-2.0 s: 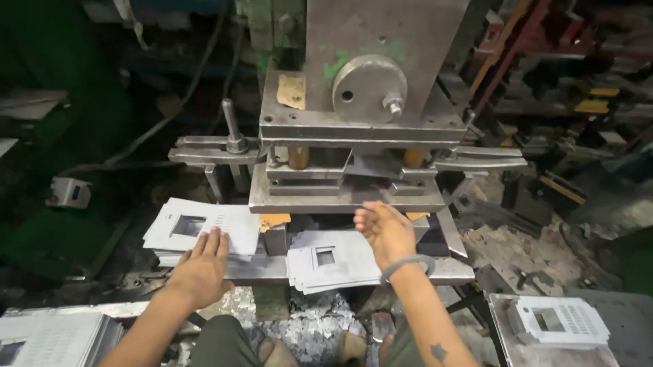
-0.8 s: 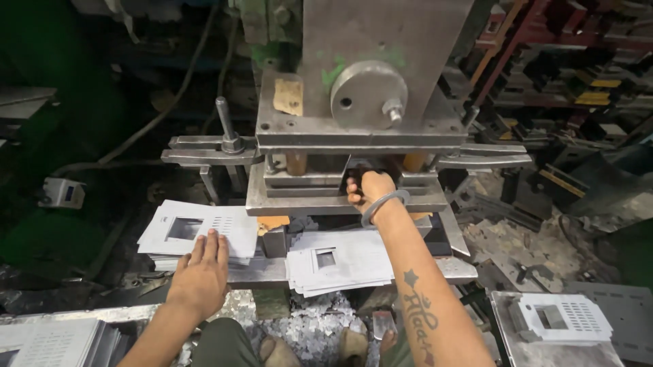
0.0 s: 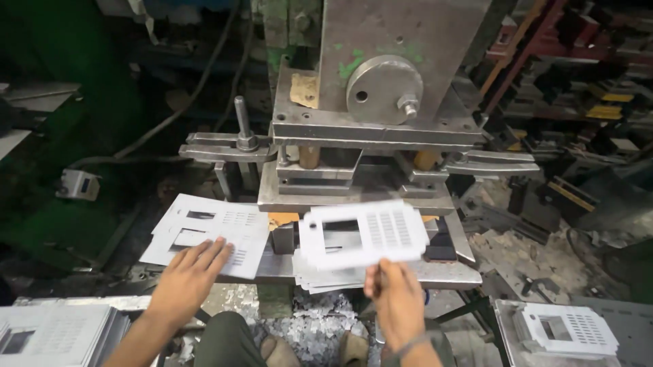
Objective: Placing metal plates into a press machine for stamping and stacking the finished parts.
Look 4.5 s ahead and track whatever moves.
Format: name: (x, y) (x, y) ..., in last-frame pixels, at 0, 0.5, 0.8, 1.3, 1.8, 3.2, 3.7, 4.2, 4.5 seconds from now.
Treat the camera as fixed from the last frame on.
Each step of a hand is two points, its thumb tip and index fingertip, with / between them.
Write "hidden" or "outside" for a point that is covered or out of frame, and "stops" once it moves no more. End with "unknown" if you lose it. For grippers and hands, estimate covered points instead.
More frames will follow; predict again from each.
white slotted metal plate: (364, 233) (346, 263) (346, 263) (346, 263) (346, 263) (346, 263) hidden hidden hidden
white slotted metal plate: (204, 248) (283, 269) (361, 228) (377, 165) (377, 166) (365, 195) (350, 263) stops
white slotted metal plate: (216, 215) (216, 215) (216, 215) (216, 215) (216, 215) (216, 215) (218, 250) (209, 242) (204, 242)
left hand: (203, 272)/(227, 238) (291, 297)/(310, 264) (270, 289)/(267, 232) (236, 280)/(232, 232) (238, 285)/(233, 234) (240, 273)/(235, 230) (232, 277)/(233, 252) (209, 272)/(224, 245) (198, 257)/(209, 238)
right hand: (386, 260)/(380, 263) (321, 294)/(312, 290) (407, 242)/(392, 244) (376, 192)/(368, 194) (375, 179)/(371, 177) (387, 210)/(381, 220) (379, 303)/(371, 315) (406, 319)/(396, 325) (409, 311)/(397, 318)

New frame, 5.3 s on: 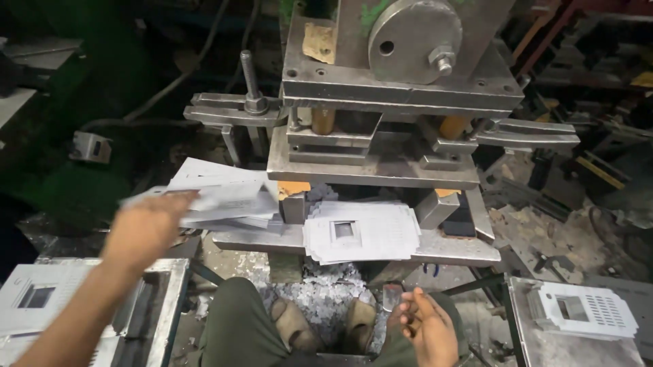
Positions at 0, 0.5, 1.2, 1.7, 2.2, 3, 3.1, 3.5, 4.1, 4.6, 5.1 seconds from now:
white slotted metal plate: (202, 198) (328, 197) (378, 149) (374, 160) (402, 137) (400, 132) (401, 133) (395, 137) (378, 200) (364, 233) (364, 233)
white slotted metal plate: hidden (221, 195) (221, 195) (221, 195) (221, 195) (221, 195) (221, 195) (221, 195) (220, 208) (287, 254) (389, 155)
left hand: (175, 213)/(190, 192) (288, 231)/(304, 207) (252, 255)/(241, 199) (246, 253)/(239, 198) (245, 248)/(241, 199) (245, 245)/(241, 198) (246, 245)/(242, 198) (245, 245)/(241, 197) (221, 238)/(233, 207) (283, 290)/(302, 258) (245, 226)/(236, 184)
right hand: (419, 293)/(407, 298) (368, 236)/(346, 225) (416, 168)/(404, 176) (401, 163)/(399, 174) (405, 147)/(399, 144) (392, 145)/(387, 146) (392, 148)/(387, 147) (394, 151)/(385, 146) (404, 227)/(388, 243) (331, 271)/(316, 262) (418, 167)/(411, 168)

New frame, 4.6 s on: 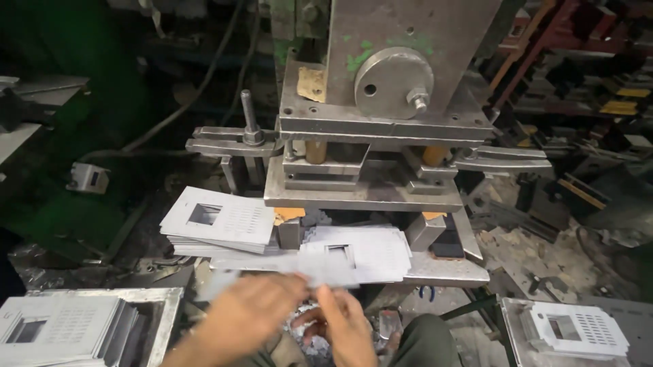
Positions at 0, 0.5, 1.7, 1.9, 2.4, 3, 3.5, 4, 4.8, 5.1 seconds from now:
white slotted metal plate: (281, 272) (370, 180) (377, 158) (377, 157) (376, 164) (361, 237) (346, 249) stops
white slotted metal plate: (219, 216) (219, 216) (219, 216) (219, 216) (218, 224) (213, 201) (205, 251) (345, 236) (377, 159) (372, 160)
left hand: (277, 310)/(295, 278) (239, 251)/(231, 212) (230, 269)/(224, 221) (229, 267)/(224, 222) (217, 259)/(225, 232) (177, 234)/(182, 221) (193, 275)/(208, 255) (267, 300)/(254, 246) (228, 280)/(220, 226) (230, 280)/(220, 224)
right hand: (322, 290)/(307, 284) (399, 190)/(393, 191) (370, 171)/(367, 172) (371, 172)/(367, 170) (376, 175)/(368, 170) (387, 274)/(380, 281) (350, 294)/(338, 305) (381, 253)/(368, 246) (379, 170)/(369, 172) (373, 176)/(364, 172)

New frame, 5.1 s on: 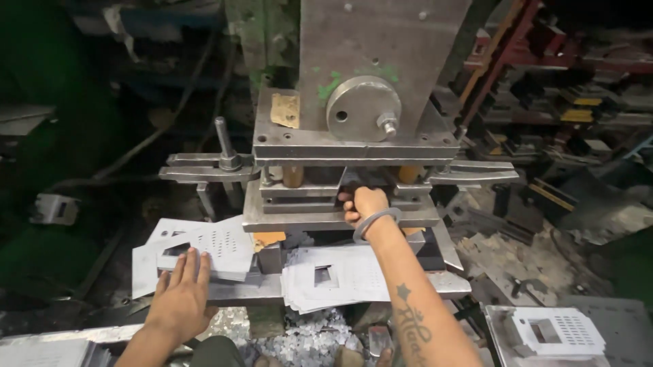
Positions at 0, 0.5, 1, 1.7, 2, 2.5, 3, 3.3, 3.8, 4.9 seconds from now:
white slotted metal plate: (355, 180) (362, 183) (358, 188) (343, 274) (343, 274) (343, 274) (343, 274) (343, 274) (343, 274) hidden
white slotted metal plate: (204, 248) (204, 248) (204, 248) (189, 275) (276, 326) (351, 192) (364, 178) (363, 178) (363, 180) (352, 263)
left hand: (215, 313)/(203, 255) (212, 307)/(203, 254) (210, 307)/(202, 254) (158, 303)/(181, 268) (264, 356)/(272, 331) (207, 301)/(194, 256) (206, 304)/(199, 257) (206, 308)/(197, 257) (207, 304)/(200, 257) (183, 297)/(196, 268)
right hand: (357, 196)/(348, 192) (356, 191)/(352, 191) (360, 195)/(350, 189) (368, 298)/(360, 307) (308, 325)/(305, 322) (378, 210)/(374, 212) (356, 188)/(349, 198) (366, 194)/(359, 190) (361, 196)/(354, 192) (373, 285)/(365, 294)

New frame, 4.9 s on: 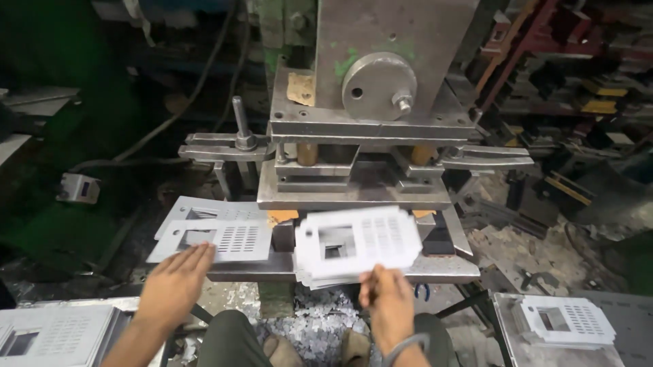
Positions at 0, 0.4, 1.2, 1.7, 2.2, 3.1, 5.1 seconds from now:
white slotted metal plate: (359, 241) (350, 258) (350, 258) (350, 258) (350, 258) (350, 258) hidden
white slotted metal plate: (211, 241) (275, 271) (380, 167) (378, 161) (374, 164) (366, 164) (352, 259)
gray slotted metal plate: (216, 210) (216, 210) (216, 210) (216, 210) (216, 210) (224, 226) (263, 312)
left hand: (196, 272)/(208, 245) (246, 307)/(269, 282) (221, 273)/(216, 234) (224, 272)/(215, 236) (224, 269)/(215, 235) (197, 246)/(213, 224) (214, 331)/(224, 290)
right hand: (379, 266)/(371, 275) (325, 291)/(311, 290) (368, 194)/(361, 193) (377, 175)/(369, 176) (372, 179)/(366, 177) (367, 175)/(361, 172) (303, 323)/(298, 312)

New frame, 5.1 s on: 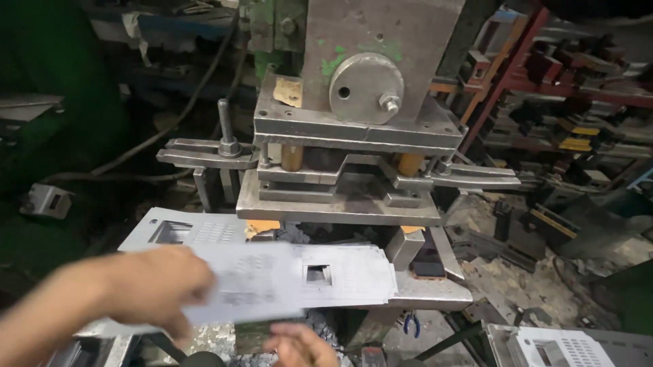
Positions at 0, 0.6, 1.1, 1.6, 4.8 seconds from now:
gray slotted metal plate: (219, 282) (347, 198) (363, 175) (344, 184) (333, 278)
left hand: (175, 345)/(192, 299) (194, 281)/(198, 232) (179, 295)/(193, 234) (178, 289)/(191, 234) (181, 125)/(173, 112)
right hand: (278, 344)/(275, 334) (376, 195)/(372, 200) (355, 182)/(346, 196) (353, 184)/(354, 190) (351, 313)/(342, 330)

